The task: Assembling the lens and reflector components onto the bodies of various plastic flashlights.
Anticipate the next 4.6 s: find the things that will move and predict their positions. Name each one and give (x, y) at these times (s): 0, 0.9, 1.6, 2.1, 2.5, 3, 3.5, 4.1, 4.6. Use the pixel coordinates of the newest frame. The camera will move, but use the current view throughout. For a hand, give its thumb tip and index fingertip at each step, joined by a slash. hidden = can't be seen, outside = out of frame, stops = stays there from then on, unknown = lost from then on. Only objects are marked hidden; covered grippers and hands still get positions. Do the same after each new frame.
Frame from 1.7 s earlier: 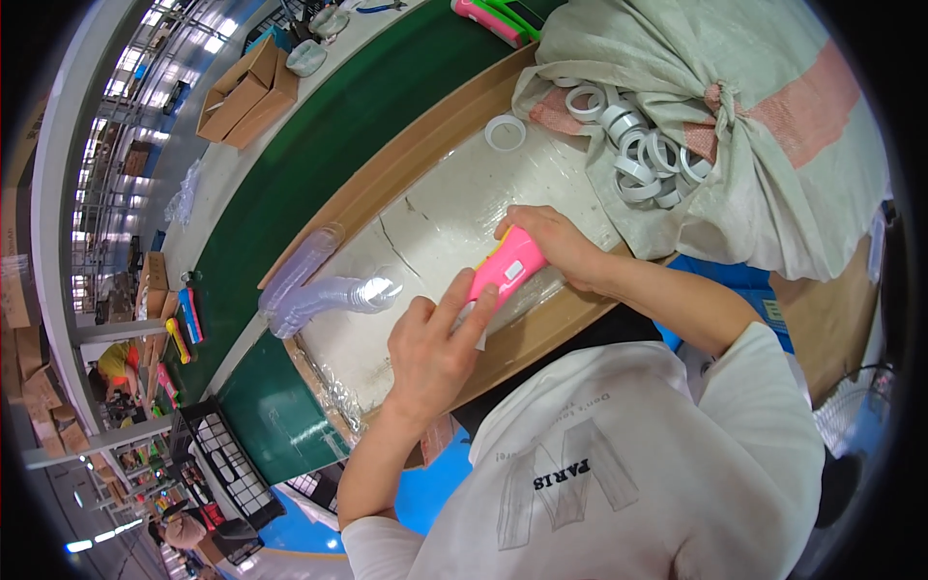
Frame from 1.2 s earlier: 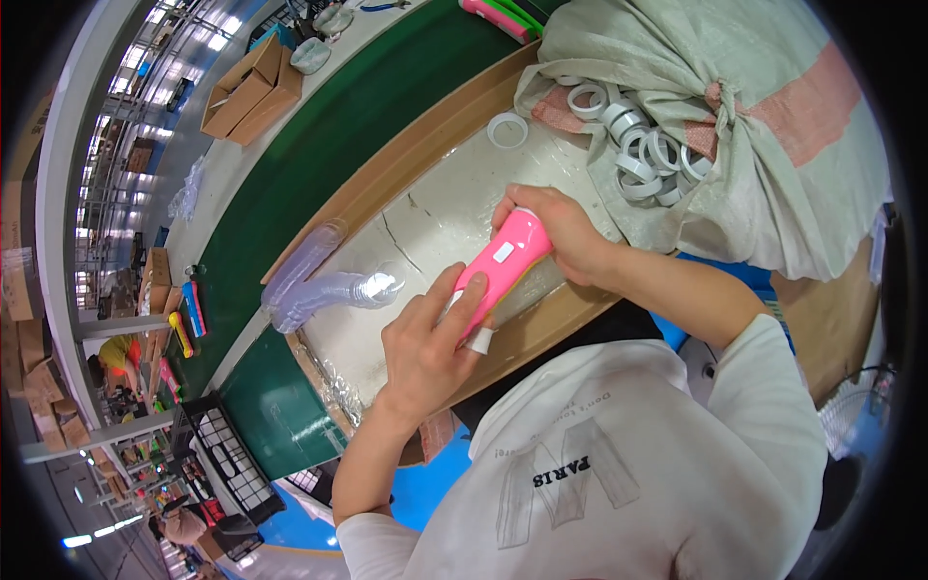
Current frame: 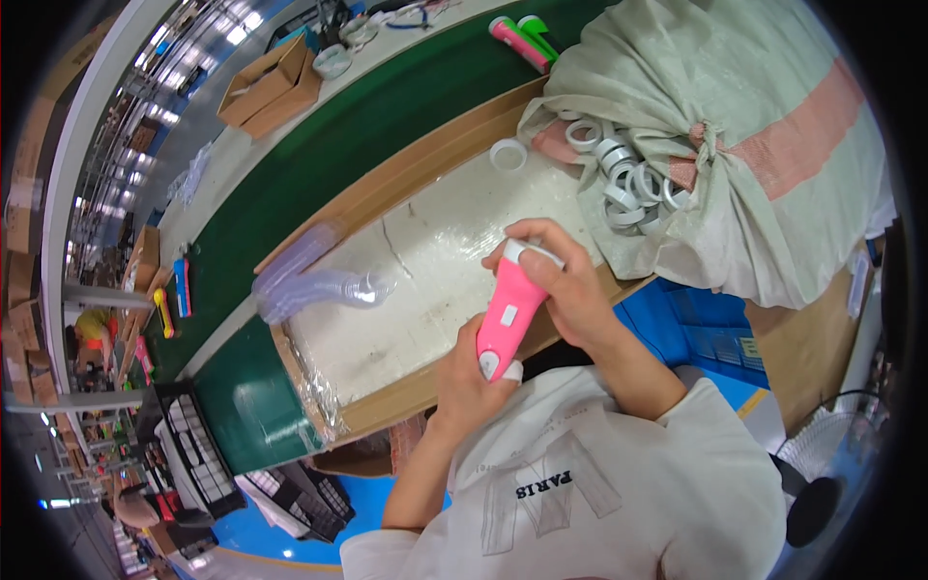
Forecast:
pink and yellow flashlight: (510, 307) (452, 311) (454, 241) (457, 244) (460, 243) (469, 278) (460, 248) stops
left hand: (505, 360)/(482, 315) (466, 347)/(454, 292) unknown
right hand: (518, 265)/(508, 242) (460, 262)/(449, 259) (457, 256)/(437, 232) (456, 254)/(447, 235) (458, 259)/(452, 228) (465, 261)/(474, 264) (461, 250)/(463, 238) (460, 251)/(462, 238) (461, 259)/(461, 242)

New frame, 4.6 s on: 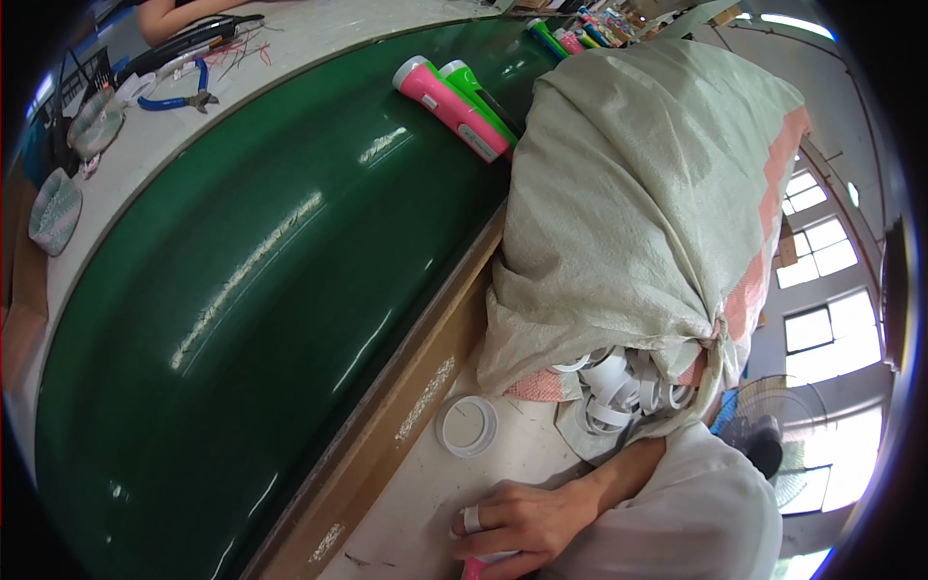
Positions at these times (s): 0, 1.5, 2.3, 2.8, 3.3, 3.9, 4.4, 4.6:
pink and yellow flashlight: (480, 565) outside (542, 571) outside outside (568, 569) (546, 574) outside
right hand: (491, 575)/(462, 550) (617, 574)/outside outside/(599, 572) (578, 559)/(533, 570) outside/(588, 579) (637, 573)/(610, 558) outside/(574, 570) outside

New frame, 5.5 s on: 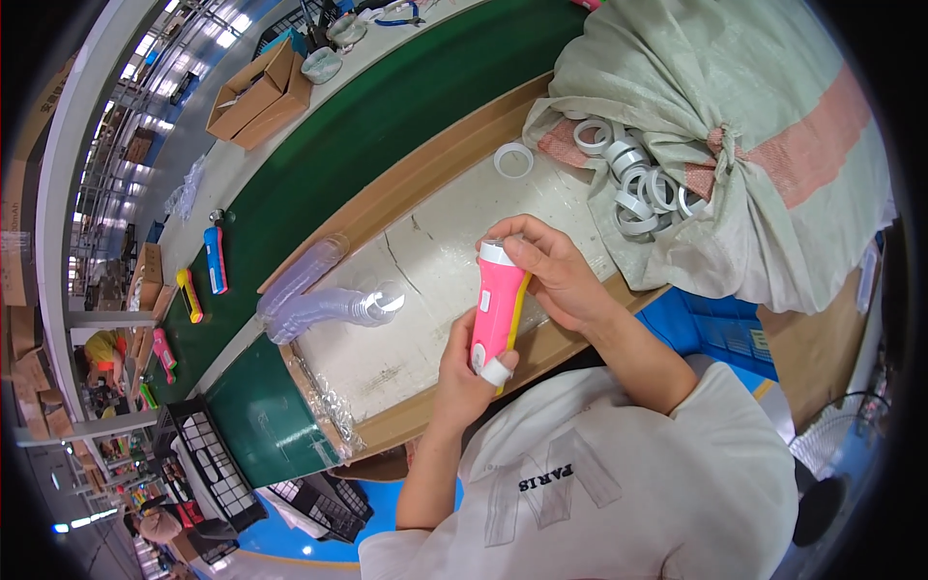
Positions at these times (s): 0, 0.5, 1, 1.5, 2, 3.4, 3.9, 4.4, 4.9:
pink and yellow flashlight: (497, 309) (503, 332) (512, 324) (452, 298) (387, 120) stops
pink and blue flashlight: (216, 260) (216, 260) (216, 260) (216, 260) (216, 260) (229, 242) (243, 190) (255, 177) (235, 184)
white lens ring: (513, 161) (513, 161) (513, 161) (513, 161) (487, 190) (440, 249) (426, 246) (440, 241) (438, 239)
left hand: (508, 347)/(494, 315) (531, 377)/(516, 337) (530, 369)/(512, 334) (458, 299)/(469, 287) (368, 286)/(362, 261) (252, 265)/(244, 257) (228, 250)/(223, 234) (289, 157)/(266, 153) (256, 190)/(250, 190)
right hand: (514, 236)/(490, 238) (489, 272)/(473, 258) (507, 292)/(506, 269) (511, 220)/(514, 191) (500, 211)/(511, 196) (467, 275)/(441, 221) (449, 276)/(429, 221) (462, 270)/(444, 224) (458, 267)/(446, 223)

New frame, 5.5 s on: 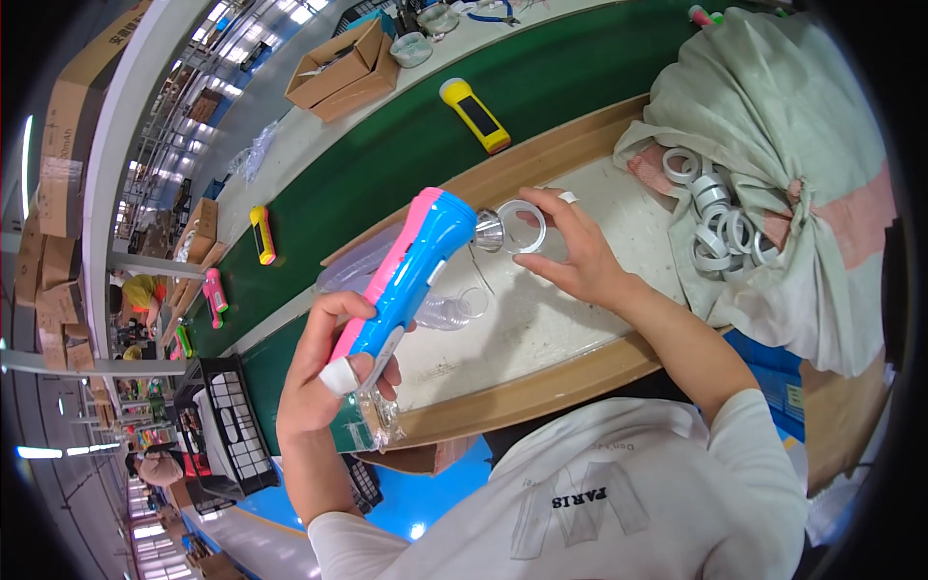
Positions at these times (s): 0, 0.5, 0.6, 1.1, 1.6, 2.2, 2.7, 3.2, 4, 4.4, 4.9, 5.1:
pink and blue flashlight: (406, 283) (443, 273) (449, 270) (477, 271) (462, 312) (448, 331) (488, 351) (536, 333) (528, 360) (545, 359) (559, 332) (583, 354)
white lens ring: (521, 226) (531, 222) (531, 221) (536, 237) (524, 239) (518, 254) (576, 304) (594, 289) (581, 304) (583, 284) (584, 261) (591, 295)
left hand: (369, 360)/(369, 307) (389, 366)/(387, 305) (392, 362)/(391, 303) (424, 349)/(426, 295) (420, 380)/(426, 315) (418, 397)/(427, 337) (444, 408)/(452, 346) (494, 370)/(529, 346) (516, 382)/(521, 338) (524, 394)/(526, 344) (530, 370)/(536, 323) (590, 400)/(564, 343)
right hand: (521, 264)/(523, 195) (527, 261)/(526, 191) (527, 260)/(527, 190) (521, 267)/(521, 212) (530, 279)/(521, 236) (527, 291)/(515, 235) (539, 351)/(522, 268) (559, 252)/(533, 268) (570, 281)/(544, 290) (593, 270)/(560, 275) (608, 257)/(568, 243) (600, 282)/(570, 258)

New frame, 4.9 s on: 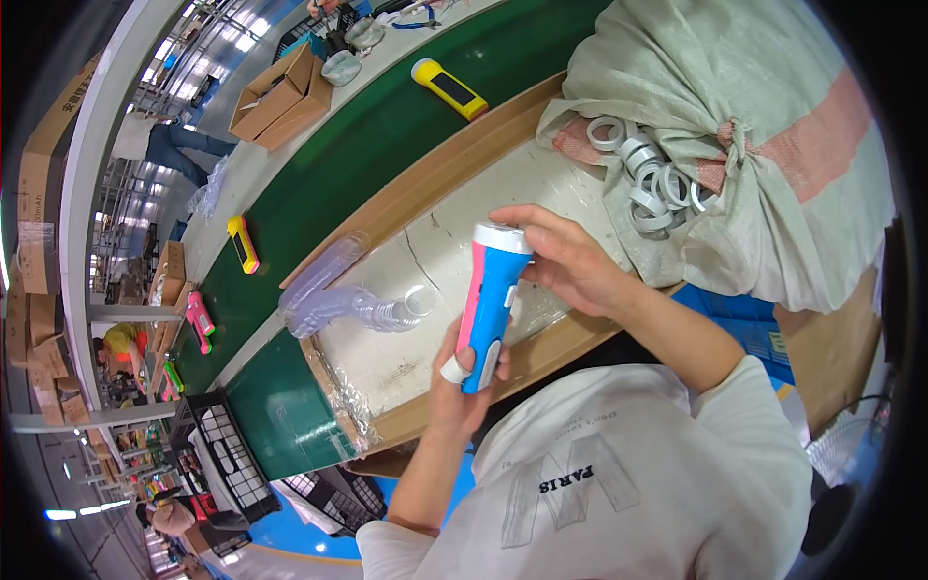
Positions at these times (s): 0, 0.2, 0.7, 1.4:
pink and blue flashlight: (489, 307) (519, 325) stops
white lens ring: (502, 236) (511, 265) (526, 285) (524, 269)
left hand: (474, 350)/(481, 306) (544, 372)/(513, 322) (542, 379)/(521, 333) (560, 374)/(533, 331)
right hand: (527, 229)/(492, 224) (521, 254)/(494, 237) (519, 296)/(528, 282) (518, 278)/(509, 250)

